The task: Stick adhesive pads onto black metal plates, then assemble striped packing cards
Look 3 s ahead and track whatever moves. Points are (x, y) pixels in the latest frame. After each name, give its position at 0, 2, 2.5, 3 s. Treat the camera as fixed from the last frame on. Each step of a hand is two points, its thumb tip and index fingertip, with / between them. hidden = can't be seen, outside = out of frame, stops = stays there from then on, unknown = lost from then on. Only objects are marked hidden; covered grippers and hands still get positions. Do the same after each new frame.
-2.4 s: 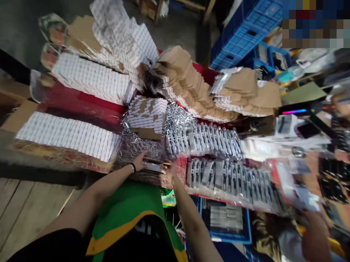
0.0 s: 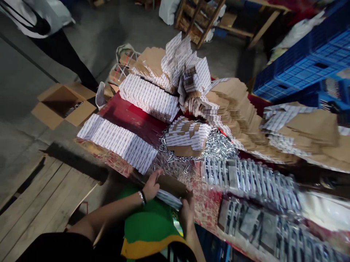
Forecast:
striped cardboard box: (171, 191) (194, 194) (174, 185) (177, 183)
bagged metal plate: hidden hidden (192, 197) (177, 183)
left hand: (159, 184)/(163, 172) (182, 195)/(182, 189) (164, 183)/(167, 177) (167, 180)/(170, 169)

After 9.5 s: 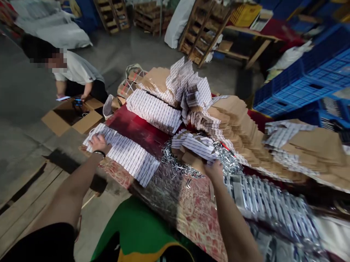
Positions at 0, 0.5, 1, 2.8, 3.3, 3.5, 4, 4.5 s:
striped cardboard box: (199, 148) (191, 189) (171, 213) (194, 199) (194, 201) (189, 203) (186, 207) (187, 209)
bagged metal plate: hidden hidden hidden (256, 238) (214, 237) (192, 205) hidden hidden
right hand: (204, 165)/(214, 160) (193, 208)/(195, 193) unknown

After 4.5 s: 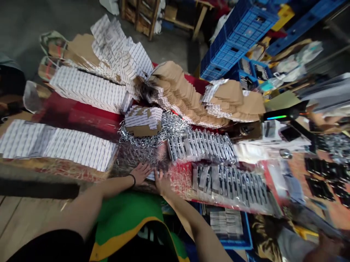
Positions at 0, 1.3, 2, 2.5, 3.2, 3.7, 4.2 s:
striped cardboard box: hidden (144, 161) (131, 193) (158, 158) (162, 164) (147, 167) (148, 168)
bagged metal plate: hidden hidden hidden hidden (212, 173) (154, 175) (148, 166)
left hand: (147, 182)/(153, 169) (131, 155)/(132, 150) (125, 194)/(128, 186) (136, 153)/(137, 151) (153, 167)/(154, 160) (140, 170)/(142, 163) (139, 169)/(144, 159)
right hand: (152, 185)/(155, 169) (156, 163)/(157, 156) (137, 196)/(138, 185) (147, 167)/(146, 166) (206, 177)/(218, 170) (155, 178)/(158, 166) unknown

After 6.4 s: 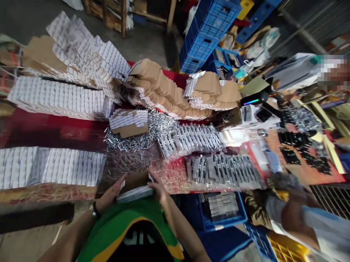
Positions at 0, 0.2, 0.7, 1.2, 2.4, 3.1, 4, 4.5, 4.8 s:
striped cardboard box: (136, 188) (133, 201) (140, 172) (166, 167) (149, 177) (150, 181) (57, 169) hidden hidden
striped cardboard box: hidden hidden hidden hidden hidden hidden (133, 130) (144, 172) (134, 199)
left hand: (122, 186)/(126, 173) (118, 200)/(124, 196) (135, 174)/(136, 174) (142, 156)/(142, 156) (140, 178)/(144, 168) (147, 189)/(153, 174) (89, 148)/(78, 142) (130, 170)/(129, 165) (120, 196)/(125, 184)
right hand: (145, 184)/(144, 171) (145, 190)/(140, 188) (151, 170)/(152, 165) (192, 169)/(193, 167) (156, 180)/(155, 170) (150, 191)/(153, 174) (143, 135)/(147, 128) (148, 175)/(148, 163) (145, 192)/(141, 183)

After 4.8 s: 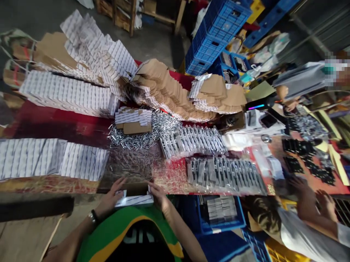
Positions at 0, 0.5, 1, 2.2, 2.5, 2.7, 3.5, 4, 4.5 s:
striped cardboard box: (135, 196) (134, 194) (164, 164) (145, 175) (147, 178) (146, 177) (142, 171) (55, 155) hidden
left hand: (122, 192)/(127, 181) (128, 195)/(129, 190) (144, 157)/(144, 156) (137, 177)/(140, 166) (139, 177)/(142, 168) (141, 183)/(145, 170) (135, 181)/(139, 171) (77, 151)/(66, 141) (134, 158)/(133, 153)
right hand: (146, 190)/(143, 181) (138, 193)/(141, 184) (155, 173)/(156, 171) (155, 176)/(155, 174) (156, 182)/(154, 170) (153, 186)/(153, 170) (146, 150)/(148, 148) unknown

